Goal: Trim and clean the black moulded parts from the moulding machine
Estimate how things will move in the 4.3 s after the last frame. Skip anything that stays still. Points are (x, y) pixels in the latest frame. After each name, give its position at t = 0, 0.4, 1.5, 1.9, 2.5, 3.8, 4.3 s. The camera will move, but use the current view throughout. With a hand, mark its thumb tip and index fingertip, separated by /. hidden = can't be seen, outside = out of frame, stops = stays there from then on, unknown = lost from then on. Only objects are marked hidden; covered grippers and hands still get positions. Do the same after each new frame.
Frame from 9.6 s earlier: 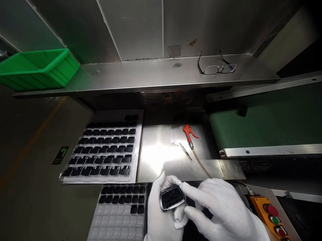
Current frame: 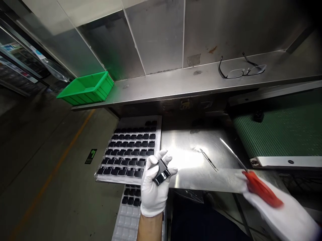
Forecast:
black moulded plastic part: (161, 172) (151, 174) (145, 174) (165, 175) (164, 188) hidden outside
left hand: (158, 164)/(156, 164) (144, 170)/(145, 162) (152, 165)/(141, 162) (157, 169)/(160, 160) (156, 192)/(159, 177) unknown

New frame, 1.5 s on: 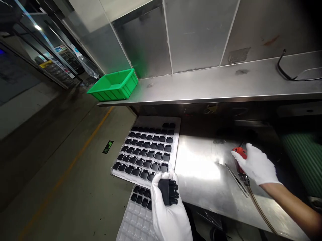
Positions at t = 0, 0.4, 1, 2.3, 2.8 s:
black moulded plastic part: (169, 191) (195, 200) (195, 222) hidden hidden
left hand: (176, 181)/(163, 174) (188, 194)/(188, 177) (183, 222)/(185, 199) unknown
right hand: (233, 152)/(241, 153) (209, 232)/(198, 184) outside/(184, 202) unknown

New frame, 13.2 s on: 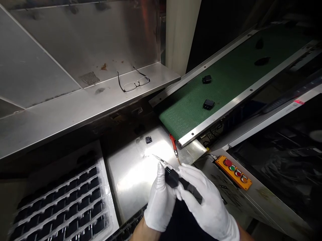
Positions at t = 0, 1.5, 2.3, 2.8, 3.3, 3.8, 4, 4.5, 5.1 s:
right hand: (184, 188)/(179, 172) (181, 191)/(177, 185) outside outside outside outside outside outside outside

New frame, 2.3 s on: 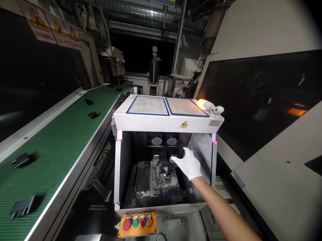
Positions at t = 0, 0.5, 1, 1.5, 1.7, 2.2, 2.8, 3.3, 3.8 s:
right hand: (174, 157)/(185, 149) (172, 150)/(174, 148) (172, 150)/(174, 148) (171, 150)/(172, 148) (170, 150)/(172, 149) (170, 150)/(172, 148) (169, 150)/(171, 149) (170, 150)/(172, 149) (178, 150)/(179, 152)

